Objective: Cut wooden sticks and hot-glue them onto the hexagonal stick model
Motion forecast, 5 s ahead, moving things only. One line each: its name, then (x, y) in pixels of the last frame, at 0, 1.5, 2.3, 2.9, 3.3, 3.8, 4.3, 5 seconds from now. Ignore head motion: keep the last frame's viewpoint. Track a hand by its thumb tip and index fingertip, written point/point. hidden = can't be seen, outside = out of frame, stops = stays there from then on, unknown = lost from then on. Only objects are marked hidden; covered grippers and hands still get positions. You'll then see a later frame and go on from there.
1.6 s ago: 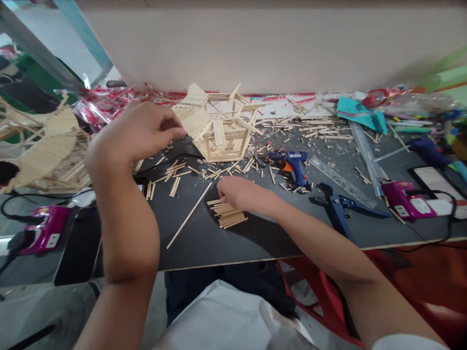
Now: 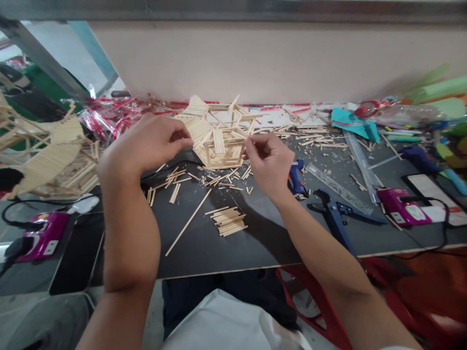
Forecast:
short wooden stick: (244, 143) (231, 138) (230, 138) (226, 139) (224, 139) (225, 142) stops
left hand: (190, 142)/(186, 145) (197, 142)/(191, 145) (196, 142)/(192, 145) (197, 142)/(192, 146) (200, 144)/(196, 146) (213, 142)/(217, 137) (213, 142)/(217, 133) (216, 144)/(221, 135)
right hand: (247, 140)/(248, 143) (237, 143)/(237, 147) (235, 143)/(236, 148) (226, 144)/(228, 147) (224, 146)/(223, 140) (225, 147)/(225, 143) (223, 145)/(228, 146) (227, 154)/(226, 149)

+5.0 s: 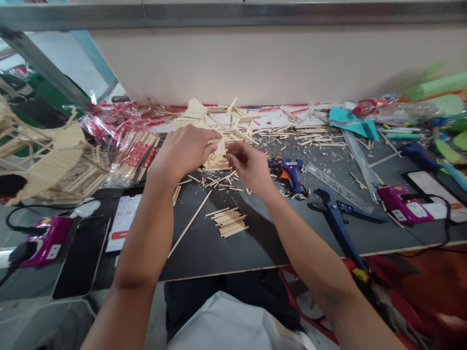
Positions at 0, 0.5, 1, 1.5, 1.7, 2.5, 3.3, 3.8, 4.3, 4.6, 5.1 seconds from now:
blue hot glue gun: (290, 169) (290, 169) (290, 169) (289, 169) (289, 167) (322, 122) (258, 104) (251, 107) (255, 100) stops
left hand: (215, 146)/(220, 137) (217, 146)/(223, 140) (202, 137)/(206, 137) (197, 137)/(196, 137) (200, 136)/(200, 138) (224, 162)/(224, 133) (224, 155)/(217, 127) (221, 155)/(214, 128) (220, 154)/(215, 131) stops
right hand: (226, 155)/(226, 150) (226, 156)/(225, 157) (272, 163)/(282, 168) (277, 175)/(298, 173) (276, 177)/(294, 173) (300, 138)/(311, 136) (258, 121)/(263, 117) (257, 123)/(257, 118) (259, 115)/(257, 112) (259, 113)/(253, 102) (253, 111)/(254, 103)

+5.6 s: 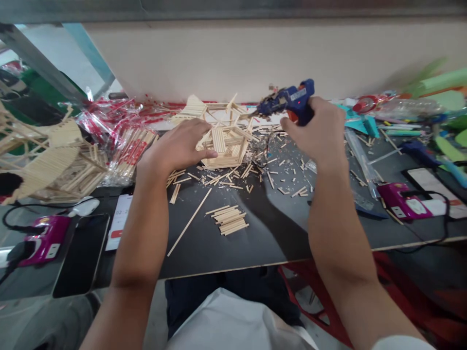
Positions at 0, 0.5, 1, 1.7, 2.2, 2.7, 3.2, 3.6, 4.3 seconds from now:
blue hot glue gun: (292, 100) (288, 166) (293, 172) stops
short wooden stick: hidden hidden hidden (215, 201) (240, 141) (230, 139) (227, 137) (226, 139) (224, 140)
right hand: (283, 122)/(296, 121) (286, 175)/(297, 173) (209, 213)/(208, 211) (212, 202)/(216, 200) (245, 149)/(246, 148) (237, 146)/(232, 145) (233, 145)/(232, 147) (228, 145)/(228, 147) (223, 154)/(222, 146)

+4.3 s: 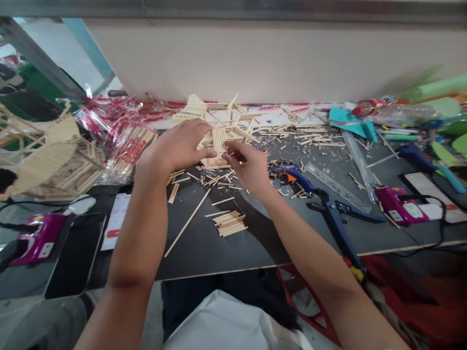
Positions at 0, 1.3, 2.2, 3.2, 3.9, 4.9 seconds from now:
left hand: (215, 153)/(215, 132) (234, 150)/(225, 128) (217, 128)/(220, 128) (198, 104)/(199, 109) (149, 122)/(141, 120) (164, 138)/(162, 138)
right hand: (223, 154)/(222, 147) (230, 151)/(221, 146) (233, 156)/(228, 154) (231, 159)/(227, 157) (243, 155)/(238, 155) (278, 169)/(295, 179)

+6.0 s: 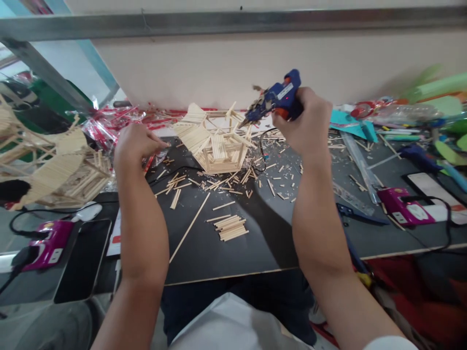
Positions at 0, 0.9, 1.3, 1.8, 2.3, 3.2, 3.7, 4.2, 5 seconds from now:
blue hot glue gun: (279, 96) (262, 109) (257, 112) (254, 113) (253, 114) (255, 108) (255, 107) (268, 100) (295, 167)
right hand: (274, 117)/(279, 108) (261, 125)/(265, 119) (253, 124)/(261, 120) (252, 126)/(259, 122) (257, 128)/(260, 125) (258, 120)/(255, 111) (253, 118)/(255, 107) (263, 114)/(268, 110) (256, 187)/(257, 190)

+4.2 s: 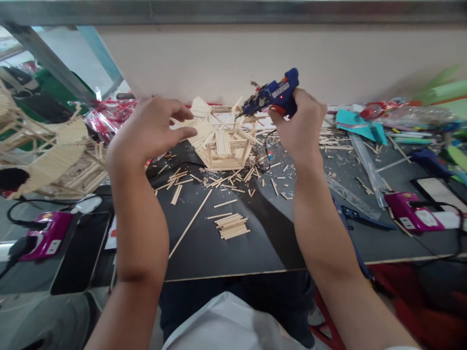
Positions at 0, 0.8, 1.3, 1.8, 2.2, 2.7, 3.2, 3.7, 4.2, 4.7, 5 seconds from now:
blue hot glue gun: (277, 94) (302, 167) stops
short wooden stick: (225, 203) (225, 203) (226, 208) (238, 143) (234, 144) (232, 141) (238, 138) (235, 142) (233, 142) stops
left hand: (198, 130)/(192, 120) (161, 102)/(152, 101) (205, 124)/(200, 127) (213, 134)/(207, 135) (211, 134)/(207, 136) (211, 137)/(203, 141) (212, 138)/(204, 140) (214, 137)/(205, 140) (214, 138)/(204, 139) (219, 137)/(213, 134) (220, 142)/(217, 136)
right hand: (270, 110)/(275, 106) (259, 186)/(260, 189) (237, 197)/(233, 206) (243, 147)/(243, 147) (238, 147)/(235, 148) (240, 150)/(233, 152) (240, 148)/(236, 146) (242, 148)/(235, 153) unknown

